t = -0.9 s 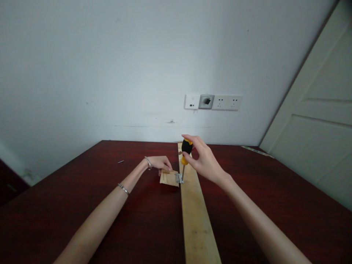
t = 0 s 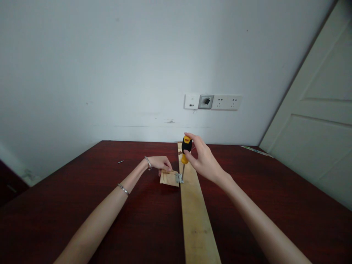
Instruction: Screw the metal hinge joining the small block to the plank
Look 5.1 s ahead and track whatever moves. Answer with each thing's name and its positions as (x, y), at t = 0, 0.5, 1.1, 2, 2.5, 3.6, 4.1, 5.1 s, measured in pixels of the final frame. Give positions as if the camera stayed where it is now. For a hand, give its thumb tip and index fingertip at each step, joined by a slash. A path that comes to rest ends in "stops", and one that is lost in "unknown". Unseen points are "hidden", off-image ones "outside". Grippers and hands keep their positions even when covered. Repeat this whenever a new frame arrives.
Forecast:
yellow and black screwdriver: (186, 155) (186, 155) (186, 155) (186, 155) (186, 155) (193, 149) (199, 146) (197, 152)
small wooden block with metal hinge: (170, 178) (170, 178) (170, 178) (170, 179) (170, 178) (170, 178) (170, 184) (171, 186)
left hand: (172, 173)/(172, 175) (171, 174)/(172, 175) (171, 173)/(172, 175) (171, 173)/(172, 175) (172, 173)/(172, 175) (170, 173)/(171, 174) (177, 173)/(179, 172) (183, 182)/(183, 182)
right hand: (187, 151)/(183, 135) (187, 151)/(184, 135) (184, 152)/(186, 135) (184, 152)/(185, 135) (183, 151)/(184, 137) (194, 144)/(197, 128) (201, 141)/(204, 124) (197, 146)/(197, 134)

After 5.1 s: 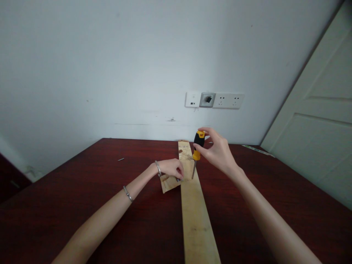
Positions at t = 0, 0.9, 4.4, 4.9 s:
small wooden block with metal hinge: (171, 183) (171, 183) (169, 181) (171, 171)
left hand: (183, 180)/(183, 180) (181, 179)/(181, 179) (169, 191)/(172, 175) (170, 182)/(173, 167)

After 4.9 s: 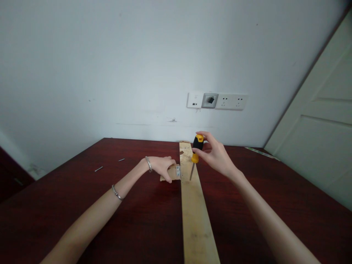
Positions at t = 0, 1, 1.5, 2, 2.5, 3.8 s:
yellow and black screwdriver: (196, 153) (199, 146) (197, 147) (196, 148) (195, 149) (191, 146)
small wooden block with metal hinge: (171, 173) (176, 180) stops
left hand: (171, 185)/(174, 169) (176, 191)/(179, 176) (176, 192)/(179, 177) (177, 192)/(180, 176) (178, 193)/(180, 176) (180, 192)/(178, 177)
right hand: (195, 149)/(196, 134) (200, 142)/(209, 123) (198, 144)/(206, 124) (196, 144)/(203, 125) (196, 145)/(201, 125) (192, 140)/(193, 120)

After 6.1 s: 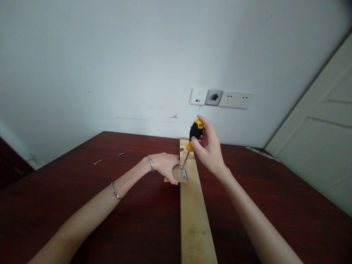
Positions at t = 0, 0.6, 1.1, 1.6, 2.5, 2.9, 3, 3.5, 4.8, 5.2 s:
yellow and black screwdriver: (192, 142) (188, 144) (200, 134) (199, 153) (193, 174) (192, 169) stops
small wooden block with metal hinge: (176, 174) (176, 175) (175, 173) (173, 171) (172, 168) (172, 167) stops
left hand: (177, 187)/(177, 170) (178, 188)/(177, 171) (175, 186)/(178, 168) (173, 182)/(175, 167) (172, 180)/(173, 166) (173, 179)/(173, 165) (173, 179)/(173, 164) (175, 179)/(173, 164) (180, 159)/(180, 161) (180, 159)/(181, 161)
right hand: (192, 138)/(195, 117) (188, 139)/(193, 120) (203, 128)/(215, 114) (196, 141)/(200, 133) (186, 161)/(190, 157) (193, 153)/(194, 158) (192, 157)/(194, 164) (180, 172)/(180, 179) (181, 169)/(179, 175) (180, 170)/(179, 175)

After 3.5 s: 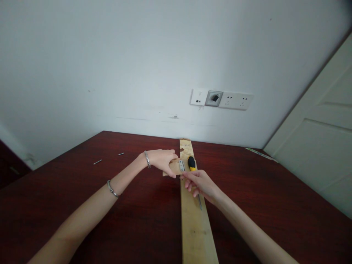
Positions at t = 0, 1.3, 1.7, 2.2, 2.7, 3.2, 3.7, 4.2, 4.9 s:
left hand: (176, 179)/(174, 164) (181, 159)/(181, 162) (181, 159)/(182, 162) (179, 160)/(180, 162) (178, 161)/(180, 163) (177, 163)/(179, 162) (177, 163)/(179, 162) (178, 161)/(181, 162) (180, 159)/(181, 159)

